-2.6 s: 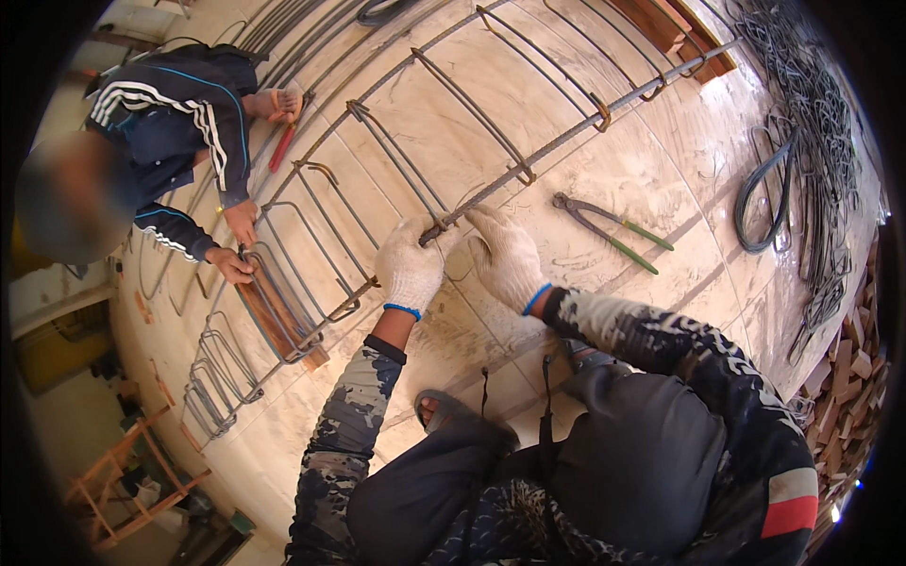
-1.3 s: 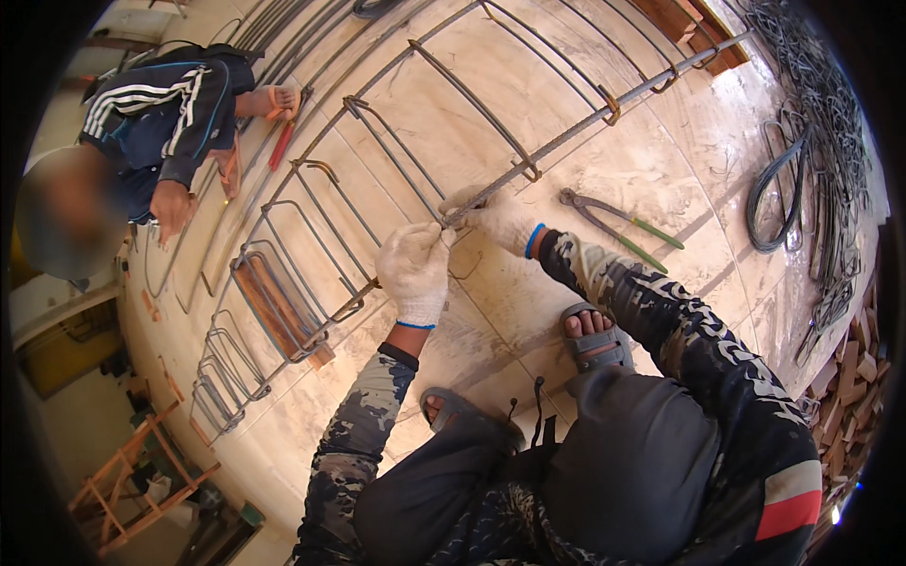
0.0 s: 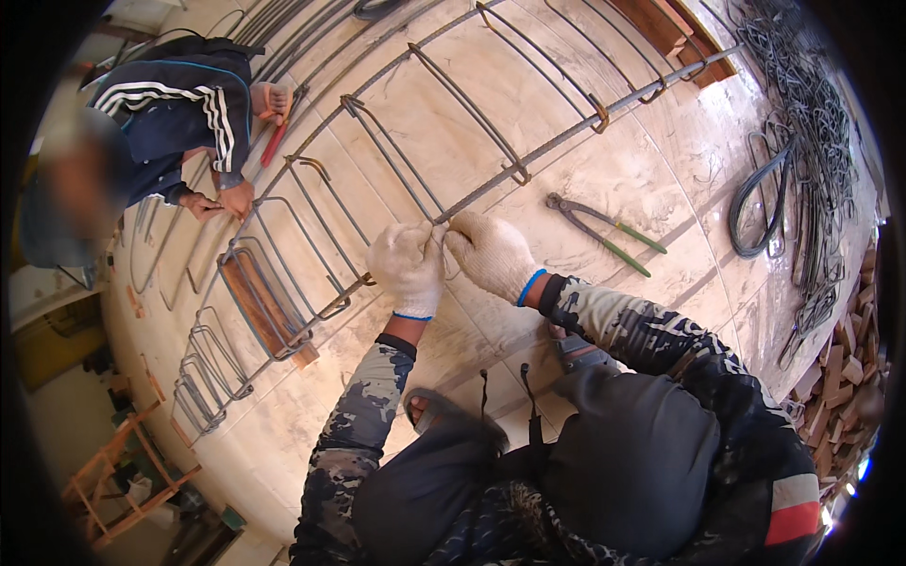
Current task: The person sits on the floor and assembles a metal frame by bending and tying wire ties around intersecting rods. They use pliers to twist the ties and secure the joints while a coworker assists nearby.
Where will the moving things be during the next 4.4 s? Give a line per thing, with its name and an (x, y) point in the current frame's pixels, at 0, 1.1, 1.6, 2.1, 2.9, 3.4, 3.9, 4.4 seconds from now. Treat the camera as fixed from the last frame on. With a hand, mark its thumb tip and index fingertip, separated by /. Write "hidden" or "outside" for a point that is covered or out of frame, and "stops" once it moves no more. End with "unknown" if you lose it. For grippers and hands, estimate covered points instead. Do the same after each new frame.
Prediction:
left hand: (438, 229)/(427, 232) (442, 235)/(433, 229) (430, 217)/(426, 230) (420, 213)/(421, 229) (435, 238)/(434, 238) (419, 243)/(403, 232) (433, 250)/(426, 241) (383, 259)/(385, 246)
right hand: (449, 235)/(454, 238) (432, 236)/(448, 224) (457, 206)/(464, 219) (444, 238)/(445, 250) (448, 217)/(448, 214) (442, 176)/(462, 209) (426, 249)/(428, 247) (590, 247)/(601, 221)

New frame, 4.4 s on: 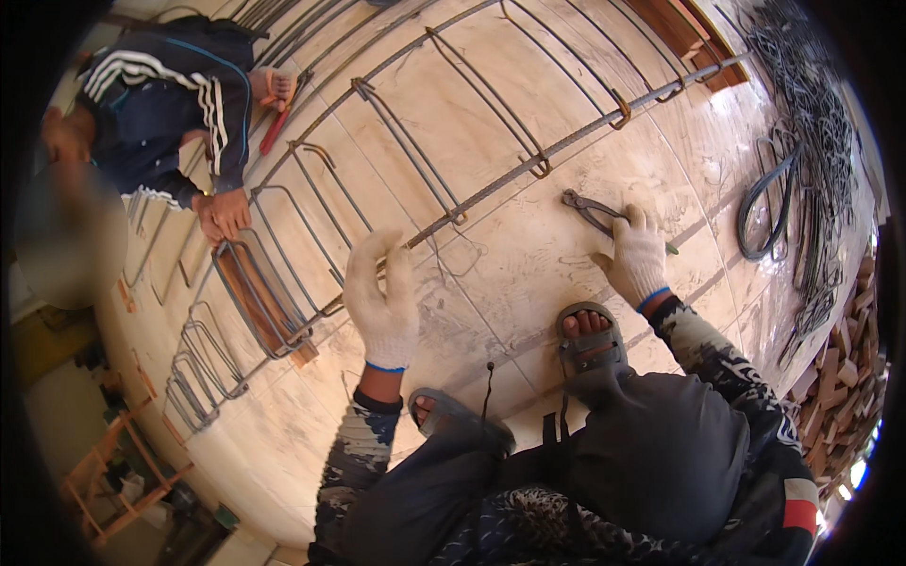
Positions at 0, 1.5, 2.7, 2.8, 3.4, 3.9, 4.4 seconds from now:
green-handled pliers: (606, 218) (465, 303) (472, 319) (477, 319) (490, 318) (504, 304) (506, 294)
thin tie wire strand: (454, 246) (452, 240) (441, 246) (446, 246) (458, 237) (458, 224) (467, 227)
left hand: (396, 251)/(396, 237) (455, 245)/(461, 262) (476, 240)/(528, 243) (482, 236)/(527, 240) (479, 245)/(526, 247) (501, 267)/(522, 284) (518, 244)/(520, 263)
right hand: (603, 244)/(615, 218) (527, 270)/(501, 282) (488, 287)/(502, 282) (486, 289)/(499, 280) (530, 281)/(490, 282) (489, 309)/(490, 319) (509, 306)/(515, 314)

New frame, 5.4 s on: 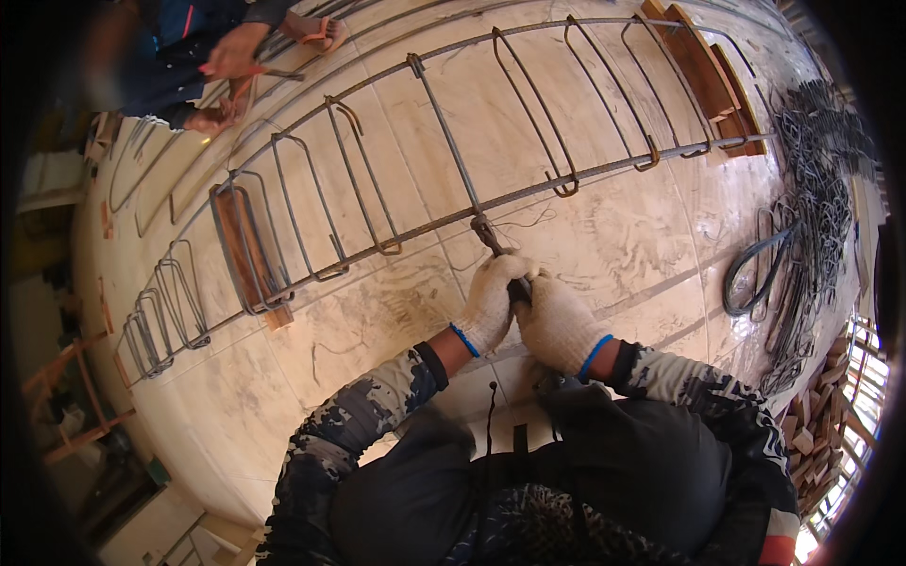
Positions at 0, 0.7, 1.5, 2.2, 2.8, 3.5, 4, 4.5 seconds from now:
green-handled pliers: (515, 283) (518, 300) (513, 285) (530, 297) (523, 298) stops
left hand: (522, 265)/(525, 269) (521, 254)/(524, 265) (519, 249)/(525, 276) (533, 253)/(550, 284) (528, 257)/(540, 285) (527, 256)/(534, 271) (523, 265)/(524, 280) (528, 260)/(536, 265)
right hand: (517, 305)/(523, 289) (507, 333)/(506, 328) (501, 326)/(508, 305) (523, 333)/(537, 351) (527, 343)/(516, 327) (517, 322)/(517, 308) (526, 350)/(518, 365) (528, 337)/(529, 304)

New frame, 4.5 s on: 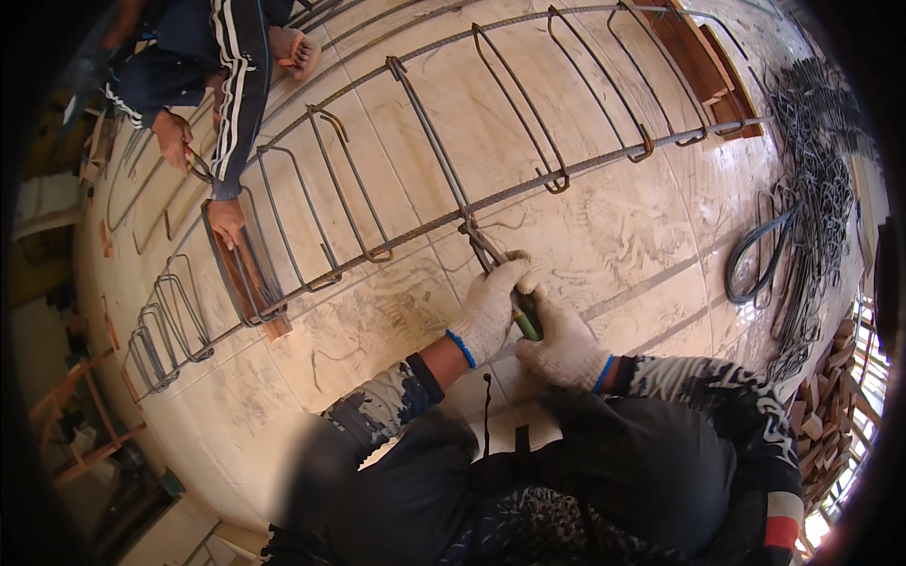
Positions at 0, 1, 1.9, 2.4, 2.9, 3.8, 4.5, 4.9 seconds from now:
green-handled pliers: (514, 293) (513, 302) (506, 306) (505, 304) (507, 290) (506, 301) (503, 306) (498, 307)
left hand: (519, 260)/(527, 264) (508, 268)/(518, 265) (508, 263)/(525, 273) (516, 260)/(525, 279) (501, 253)/(508, 274) (505, 233)/(511, 259) (509, 257)/(523, 272) (520, 292)/(526, 295)
right hand: (522, 338)/(523, 303) (525, 325)/(501, 321) (528, 315)/(496, 340) (495, 325)/(501, 342) (503, 341)/(515, 357) (533, 322)/(503, 343) (529, 321)/(501, 347) (525, 356)/(522, 317)

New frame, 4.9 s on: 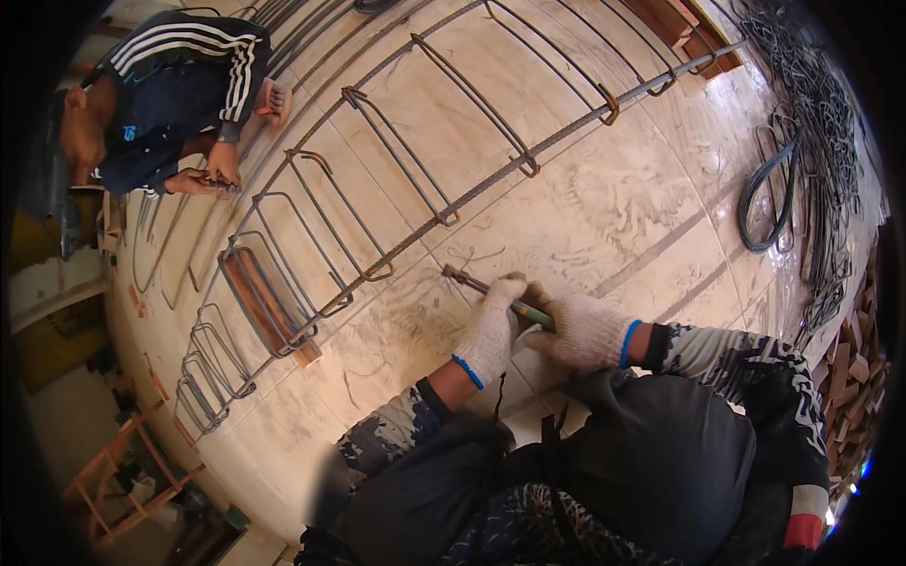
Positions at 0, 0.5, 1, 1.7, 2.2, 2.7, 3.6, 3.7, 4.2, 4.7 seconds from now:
green-handled pliers: (510, 300) (524, 312) (565, 285) (535, 283) (466, 343) (460, 354) (448, 354) (446, 363) (360, 422) (309, 440)
looped bundle of tie wire: (767, 198) (767, 198) (767, 198) (767, 198) (767, 198) (767, 198) (725, 286) (669, 282) (596, 334) (583, 328)
left hand: (520, 283)/(528, 285) (503, 335)/(480, 325) (459, 216)/(432, 222) (473, 223)/(429, 228) (430, 430)/(417, 436) (421, 393)/(409, 395) (469, 366)/(465, 336) (469, 367)/(469, 335) (416, 408)/(413, 387) (385, 419)/(386, 402)
right hand: (534, 345)/(529, 307) (580, 333)/(563, 324) (616, 305)/(607, 299) (587, 283)/(583, 283) (494, 349)/(483, 337) (694, 226)/(714, 207) (702, 327)/(714, 327) (657, 341)/(670, 341) (575, 390)/(590, 383) (564, 380)/(583, 384)

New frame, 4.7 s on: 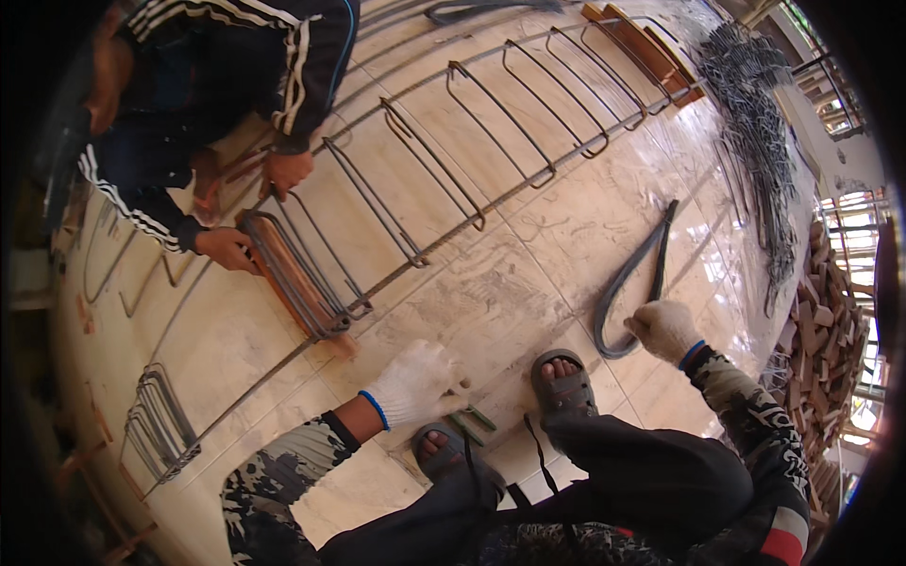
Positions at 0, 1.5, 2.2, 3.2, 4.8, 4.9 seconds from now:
thin tie wire strand: hidden hidden hidden (440, 299) (415, 367) (417, 365)
left hand: (463, 406)/(459, 388) (604, 356)/(601, 348) (617, 348)/(614, 342) (359, 360)/(380, 361) (387, 360)/(411, 342) (389, 361)/(413, 340)
right hand: (631, 326)/(643, 329) (605, 404)/(612, 381) (617, 435)/(621, 424) (517, 261)/(520, 278) (438, 403)/(437, 392) (436, 406)/(435, 393)

